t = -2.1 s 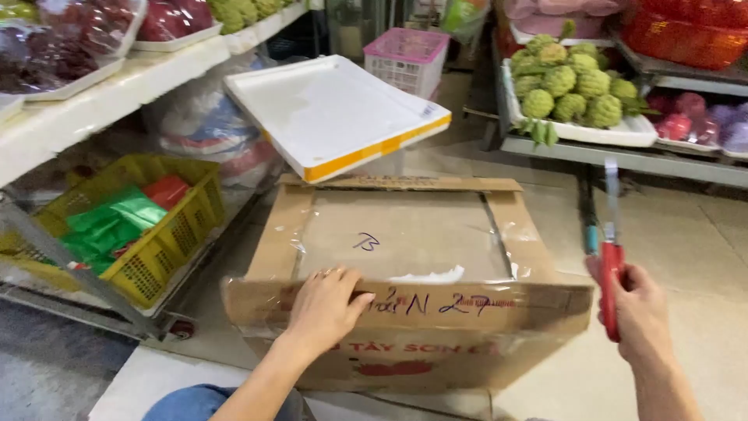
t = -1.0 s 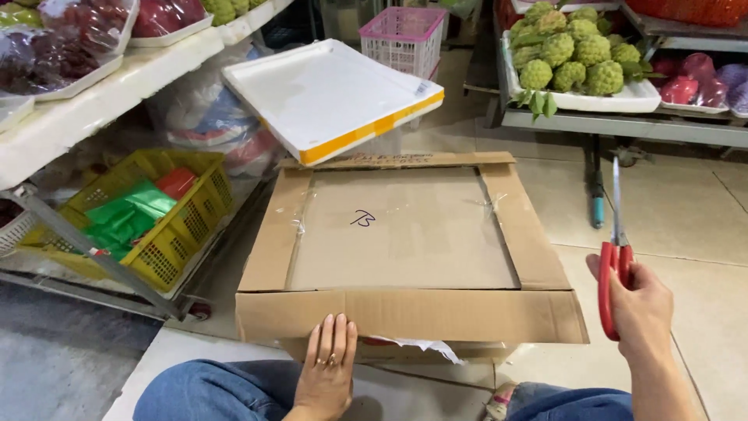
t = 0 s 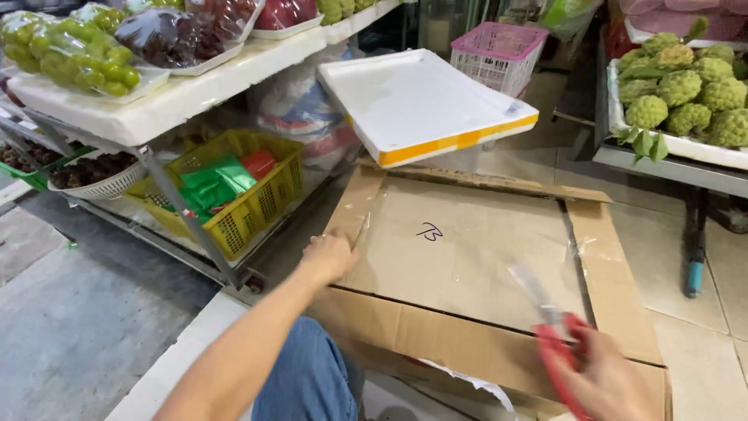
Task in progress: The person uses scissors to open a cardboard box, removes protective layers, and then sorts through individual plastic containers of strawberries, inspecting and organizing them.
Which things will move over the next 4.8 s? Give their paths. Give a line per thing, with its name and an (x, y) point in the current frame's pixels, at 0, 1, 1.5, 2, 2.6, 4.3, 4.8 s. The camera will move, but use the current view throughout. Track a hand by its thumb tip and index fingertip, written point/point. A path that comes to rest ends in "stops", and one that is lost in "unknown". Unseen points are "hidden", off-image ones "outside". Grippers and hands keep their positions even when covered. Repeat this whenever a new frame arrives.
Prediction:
red-handled scissors: (556, 333) (604, 281) (696, 282) (699, 331) (685, 283) hidden hidden
cardboard box: (473, 287) (448, 269) (462, 265) (462, 265) (462, 265) (462, 265) (471, 255)
cardboard sheet marked B: (465, 251) (465, 251) (500, 235) (484, 228) (484, 229) hidden hidden
left hand: (355, 248)/(337, 242) (346, 245)/(329, 244) (384, 254)/(369, 262) (373, 241)/(373, 240) (374, 243)/(371, 249) (485, 363)/(488, 312) (456, 354)/(452, 321)
right hand: (542, 333)/(557, 330) (585, 283)/(626, 278) (660, 295)/(698, 304) (698, 324)/(686, 366) (675, 264)/(686, 333) unknown

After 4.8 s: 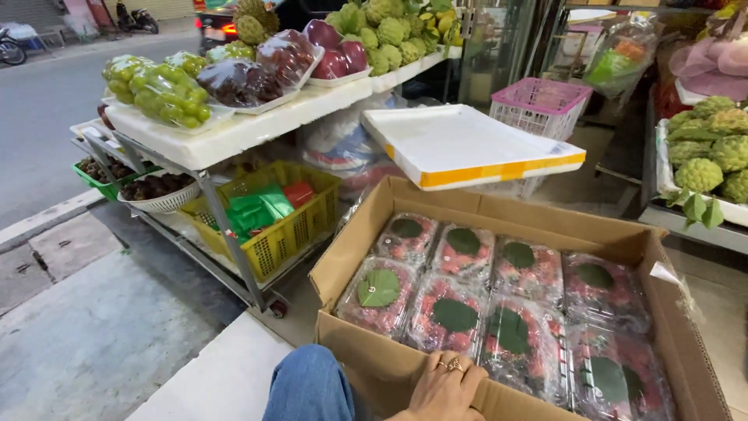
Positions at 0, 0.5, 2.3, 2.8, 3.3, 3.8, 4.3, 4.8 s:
cardboard box: (503, 310) (495, 309) (662, 343) outside stops
white foam lid with yellow tape: (467, 143) (467, 143) (467, 143) (465, 146) (434, 183) (396, 206) (377, 212) (376, 223)
white plastic crate stack: (508, 189) (508, 189) (508, 189) (508, 189) (381, 233) (348, 292) (394, 301) (427, 307)
left hand: (480, 418)/(478, 379) (485, 414)/(478, 377) (549, 401)/(536, 416) (436, 182)/(452, 197) (362, 204)/(369, 212) (306, 248)/(356, 261) (272, 254)/(316, 262) (391, 340)/(400, 348)

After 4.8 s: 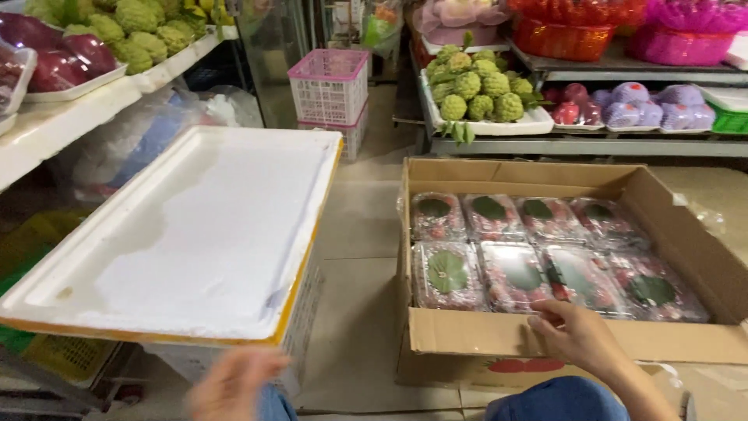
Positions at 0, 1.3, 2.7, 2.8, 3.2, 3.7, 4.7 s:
clear strawberry container with light green leaf: (448, 276) (448, 276) (448, 276) (448, 276) (448, 276) (443, 275) (466, 247)
bubble wrap sheet with leaf: (446, 272) (446, 272) (446, 272) (446, 272) (446, 272) (443, 273) (461, 251)
left hand: (262, 355)/(276, 355) (389, 236)/(384, 231) (441, 243)/(425, 240) (442, 243)/(425, 240) (443, 246)/(433, 240) (444, 244)/(434, 241) (455, 216)/(443, 201)
right hand: (531, 319)/(529, 308) (448, 241)/(470, 245) (518, 230)/(528, 243) (518, 230)/(527, 243) (508, 234)/(515, 239) (494, 242)/(499, 246) (476, 243)/(476, 225)

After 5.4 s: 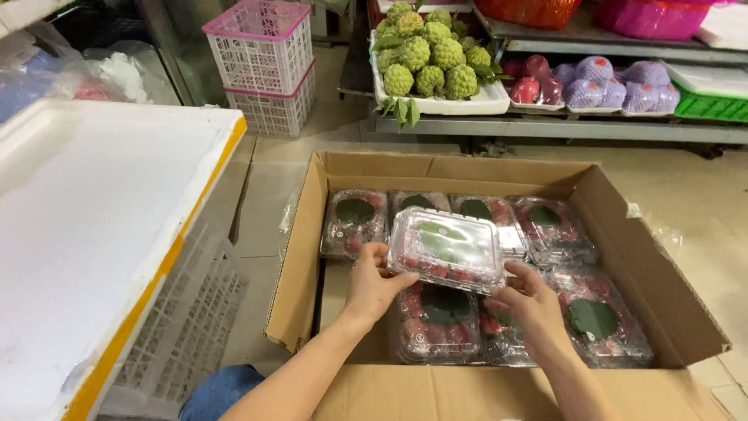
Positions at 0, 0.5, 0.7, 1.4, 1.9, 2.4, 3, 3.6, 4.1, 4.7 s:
bubble wrap sheet with leaf: (445, 242) (446, 241) (443, 241) (443, 239) (439, 233) (481, 191) (588, 258) stops
left hand: (414, 276)/(388, 254) (399, 273)/(389, 261) (396, 270)/(386, 261) (398, 272)/(391, 269) (400, 253)/(377, 252) (409, 252)/(389, 254) (387, 240)/(384, 249) (368, 230)/(380, 245) (380, 246)/(390, 254) (394, 273)/(391, 270)
right hand: (495, 286)/(503, 266) (491, 290)/(506, 280) (487, 292)/(500, 284) (476, 280)/(499, 261) (435, 271)/(470, 208) (514, 213)/(514, 218) (533, 216)/(525, 224) (526, 192)/(485, 204) (500, 268)/(506, 265) (497, 288)/(497, 282)

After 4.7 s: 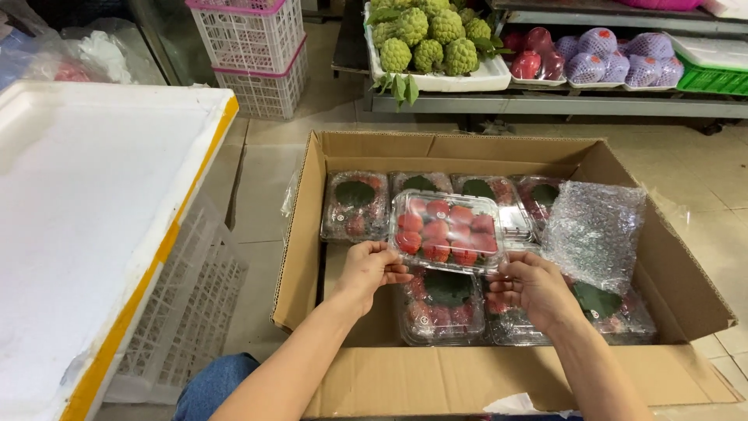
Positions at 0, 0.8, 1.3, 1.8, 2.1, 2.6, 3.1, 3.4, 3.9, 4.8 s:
clear strawberry container with light green leaf: (445, 232) (439, 244) (69, 234) outside outside stops
clear strawberry container with dark leaf: (442, 304) (442, 304) (442, 304) (442, 304) (442, 304) (438, 288) (402, 283) (398, 281) (401, 273) (409, 277)
left hand: (398, 254)/(394, 251) (390, 264)/(384, 262) (43, 264)/(68, 269) outside outside (424, 304)/(394, 294) (387, 272)/(378, 258) (371, 255)/(350, 240) (358, 313)/(351, 287) (369, 301)/(354, 288)

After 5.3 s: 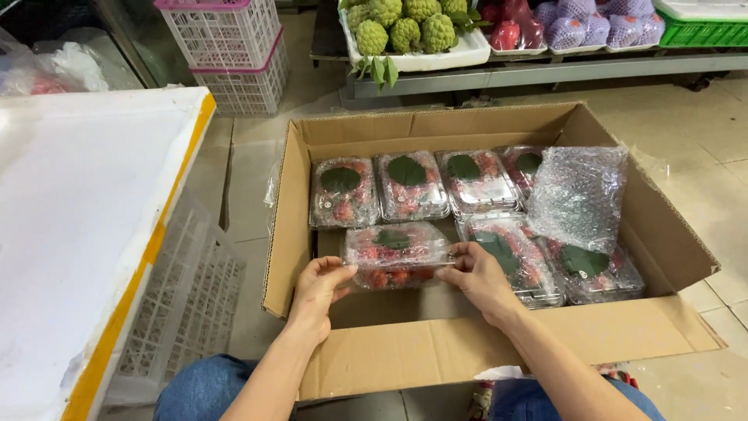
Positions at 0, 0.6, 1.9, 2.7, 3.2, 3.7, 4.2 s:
clear strawberry container with dark leaf: (396, 255) (397, 241) (402, 249) (139, 126) (26, 167) (29, 180) (33, 195)
clear strawberry container with dark leaf: (510, 257) (510, 257) (510, 257) (501, 257) (481, 256) (464, 262) (452, 243)
left hand: (355, 268)/(339, 262) (347, 244)/(363, 251) (377, 281)/(356, 225) (56, 189)/(130, 117) (218, 102)/(219, 100) (397, 143)/(397, 122) (391, 216)/(369, 196)
right hand: (441, 276)/(451, 253) (450, 270)/(454, 238) (460, 267)/(453, 229) (499, 235)/(525, 244) (484, 235)/(498, 254) (463, 250)/(481, 254) (475, 230)/(487, 230)

